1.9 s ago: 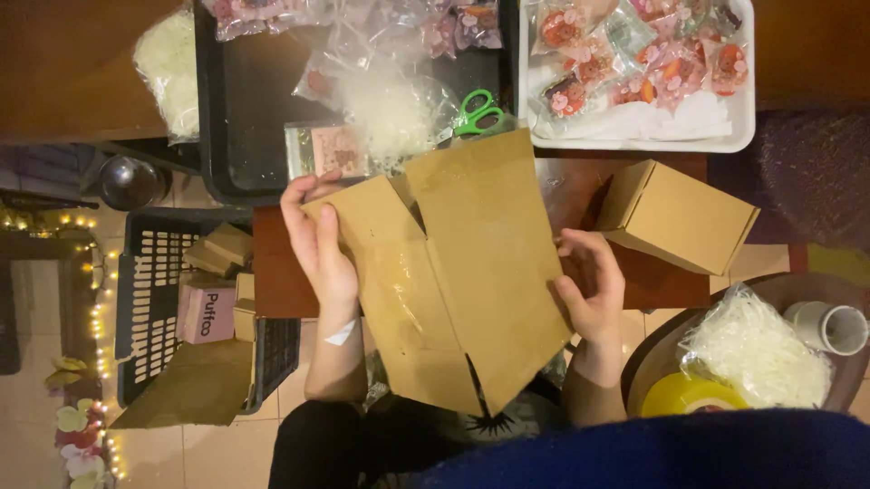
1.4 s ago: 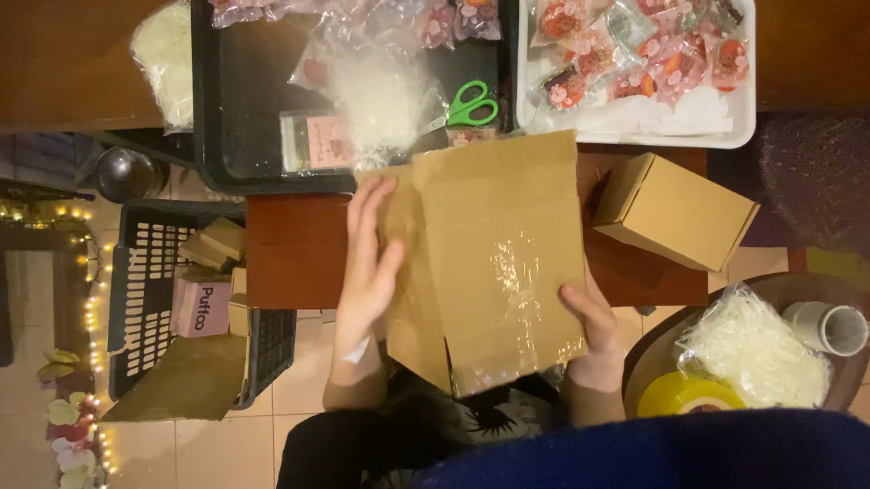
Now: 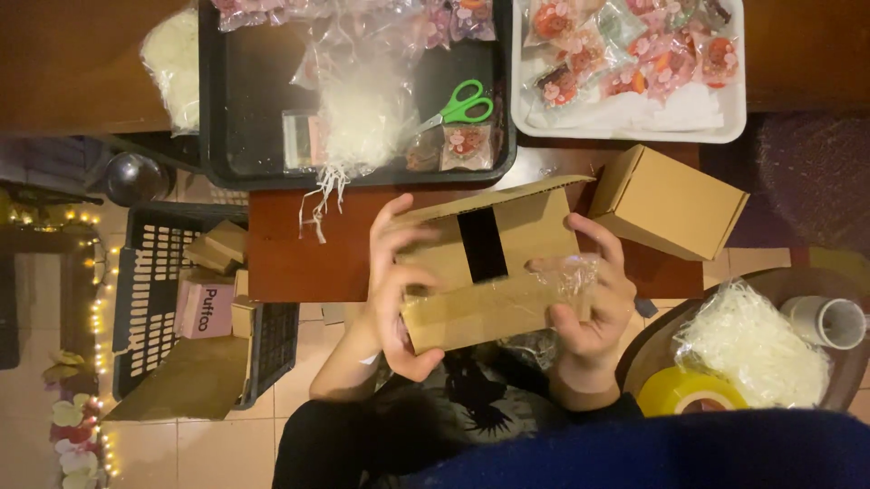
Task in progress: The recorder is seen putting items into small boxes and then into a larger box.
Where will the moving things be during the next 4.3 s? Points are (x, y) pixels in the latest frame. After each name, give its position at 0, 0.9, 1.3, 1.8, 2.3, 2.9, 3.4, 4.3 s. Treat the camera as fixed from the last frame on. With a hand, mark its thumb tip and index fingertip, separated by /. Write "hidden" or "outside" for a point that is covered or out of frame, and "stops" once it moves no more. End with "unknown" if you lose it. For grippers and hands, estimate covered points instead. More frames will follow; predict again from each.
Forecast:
brown cardboard shipping box: (492, 265) (487, 260) (508, 279) (502, 282) (506, 302) (482, 301) (401, 315) (470, 249)
small pink flower-print packet: (466, 145) (466, 145) (466, 145) (466, 145) (466, 145) (466, 145) (451, 152) (355, 107)
left hand: (446, 346)/(436, 280) (436, 342)/(421, 264) (397, 270)/(410, 184) (401, 229)/(413, 195) (440, 363)/(416, 250) (427, 325)/(405, 203) (357, 235)/(350, 218) (411, 233)/(369, 155)
right hand: (548, 311)/(539, 286) (522, 329)/(527, 262) (606, 220)/(551, 189) (563, 199)/(556, 169) (556, 225)/(524, 189) (578, 238)/(534, 213) (462, 163)/(457, 149) (601, 262)/(541, 150)

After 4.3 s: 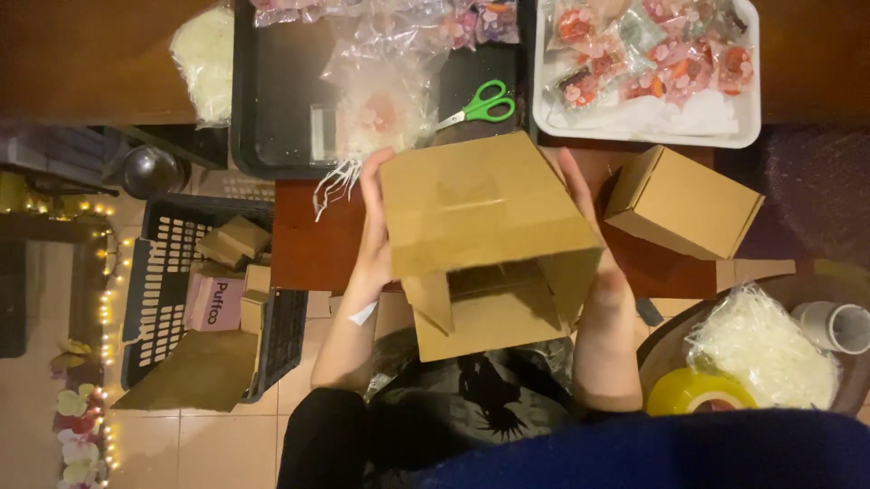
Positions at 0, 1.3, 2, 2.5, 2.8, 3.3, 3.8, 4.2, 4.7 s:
brown cardboard shipping box: (487, 244) (488, 218) (527, 240) (491, 242) (475, 241) (524, 238) (578, 228) (610, 241) (598, 240)
yellow packing tape roll: (703, 399) (703, 399) (703, 399) (703, 399) (703, 399) (703, 399) (703, 399) (697, 399) (744, 410)
left hand: (427, 227)/(388, 148) (493, 303)/(506, 298) (536, 337)/(549, 313) (452, 308)/(465, 281) (414, 295)/(438, 280) (507, 299)/(492, 259) (536, 264)/(526, 232) (593, 287)/(582, 222) (599, 268)/(601, 210)
right hand: (622, 261)/(561, 148) (589, 243)/(564, 211) (585, 271)/(579, 245) (551, 273)/(572, 246) (516, 307)/(548, 244) (519, 319)/(536, 279) (739, 431)/(784, 428) (711, 412)/(758, 427) (769, 427)/(805, 429)

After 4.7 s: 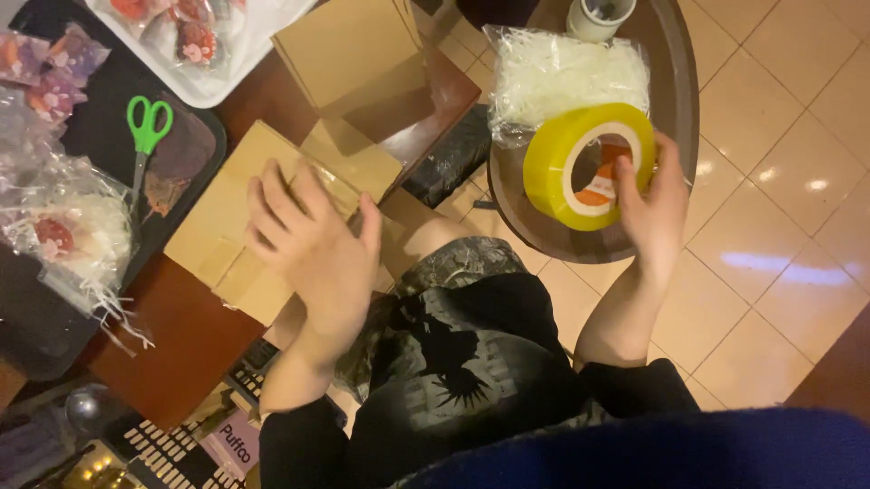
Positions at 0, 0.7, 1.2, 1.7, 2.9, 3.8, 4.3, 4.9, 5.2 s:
brown cardboard shipping box: (279, 217) (251, 259) (228, 297) stops
yellow packing tape roll: (591, 166) (385, 128) (296, 191) (281, 257) (302, 242) (324, 234) (316, 228) (338, 213) (340, 226)
left hand: (367, 195)/(299, 160) (346, 268)/(277, 190) (329, 289)/(234, 231) (255, 346)/(134, 298) (250, 313)/(211, 317) (268, 313)/(286, 322) (260, 332)/(280, 339) (278, 315)/(299, 322) (257, 337)/(278, 348)
right hand: (622, 156)/(646, 130) (381, 87)/(381, 31) (301, 143)/(296, 83) (265, 205)/(267, 189) (315, 226)/(278, 162) (326, 223)/(296, 161) (293, 206)/(300, 187) (300, 203)/(297, 171) (320, 202)/(318, 137)

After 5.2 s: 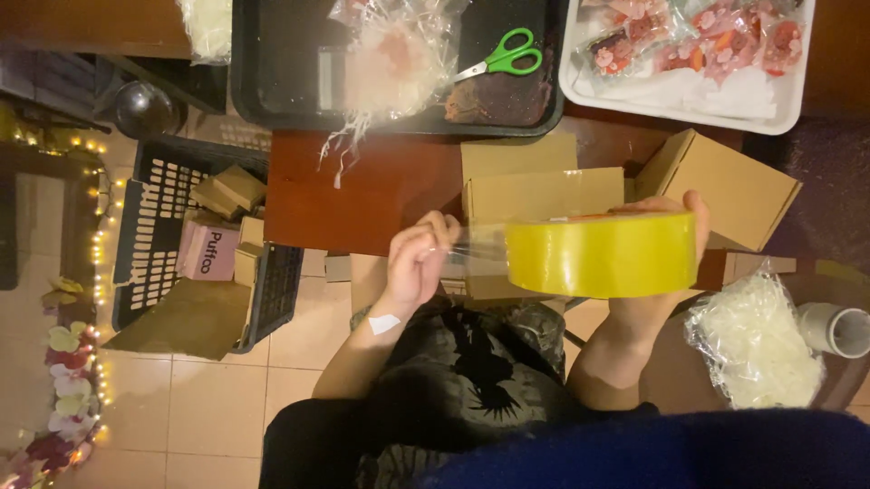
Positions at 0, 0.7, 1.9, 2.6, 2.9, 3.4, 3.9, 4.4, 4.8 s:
brown cardboard shipping box: (544, 224) (544, 224) (504, 238) (438, 240) (411, 236) (428, 232) stops
yellow packing tape roll: (600, 254) (591, 259) (706, 243) (607, 217) (588, 194) (590, 181) (563, 176) (569, 177) (590, 177)
left hand: (426, 239)/(420, 258) (457, 243)/(422, 207) (457, 303)/(474, 248) (402, 308)/(403, 255) (383, 318)/(381, 254) (556, 199)/(592, 161) (561, 164)/(579, 136) (567, 175)/(606, 134) (575, 179)/(613, 141)
right hand: (620, 230)/(681, 200) (601, 238)/(621, 204) (698, 242)/(800, 215) (621, 197)/(658, 185) (613, 187)/(615, 150) (620, 195)/(642, 125) (526, 60)/(497, 29) (518, 43)/(494, 24) (524, 45)/(506, 24)

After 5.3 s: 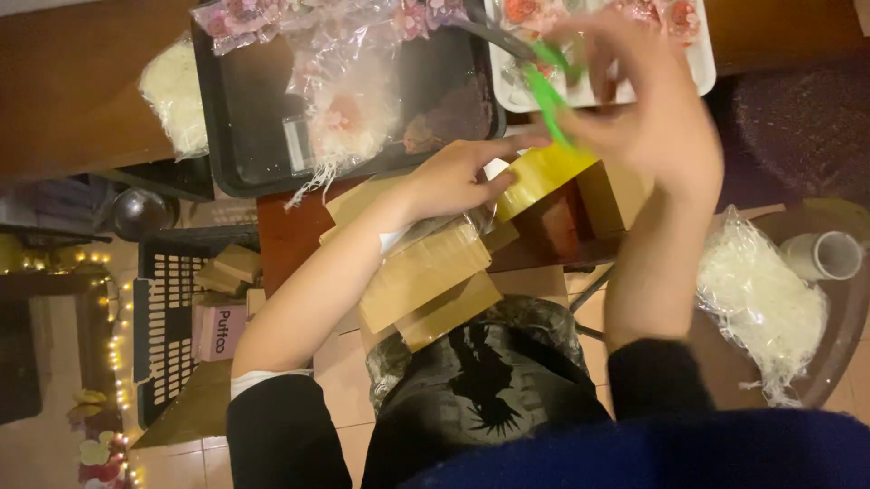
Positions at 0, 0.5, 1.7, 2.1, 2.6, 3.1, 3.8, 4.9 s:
brown cardboard shipping box: (408, 261) (408, 261) (408, 261) (408, 261) (408, 261) (408, 261) (381, 260) (224, 243)
yellow packing tape roll: (544, 177) (549, 168) (558, 166) (556, 169) (550, 168) (549, 174) (544, 169) (525, 156)
green-handled scissors: (537, 71) (550, 269) (533, 237) (497, 250) stops
left hand: (511, 180)/(550, 139) (515, 176)/(554, 133) (521, 176)/(559, 136) (513, 199)/(558, 139) (497, 233)/(548, 137) (497, 240)/(501, 202) (464, 233)/(443, 229) (216, 304)/(171, 246)
right hand: (553, 110)/(555, 35) (571, 298)/(532, 289) (553, 267)/(548, 216) (534, 224)/(543, 198) (516, 213)/(525, 185) (521, 216)/(524, 194) (519, 207)/(530, 184) (496, 203)/(508, 170)

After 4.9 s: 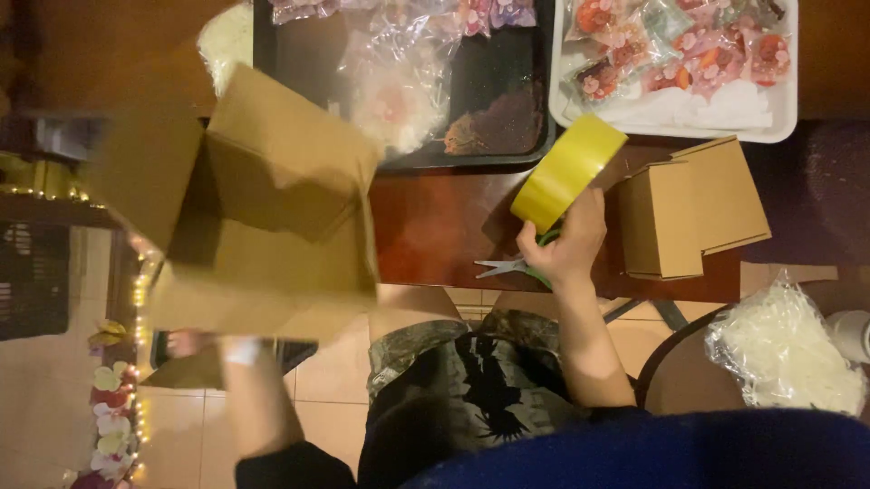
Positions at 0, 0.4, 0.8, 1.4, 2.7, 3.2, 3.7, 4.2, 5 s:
brown cardboard shipping box: (252, 217) (342, 271) (411, 250) (428, 246) (412, 213) stops
yellow packing tape roll: (568, 173) (540, 169) stops
small pink flower-print packet: (387, 106) (387, 106) (387, 106) (387, 106) (300, 108) (322, 122) (297, 118) hidden hidden
open clear bag of white shredded paper: (398, 92) (398, 92) (398, 92) (398, 92) (398, 92) (393, 65) outside (404, 44) (419, 78)
left hand: (235, 280)/(200, 216) (338, 325)/(314, 282) (357, 290)/(342, 270) (374, 321)/(360, 272) (311, 120)/(280, 98) (356, 132)/(352, 106) (271, 81)/(249, 42) (359, 109)/(336, 59) (369, 149)/(360, 131)
right hand: (529, 217)/(547, 184) (522, 230)/(528, 199) (506, 242)/(503, 204) (541, 239)/(529, 243) (479, 65)/(485, 63) (433, 81)/(433, 81) outside (485, 0)/outside (490, 39)/(488, 21)

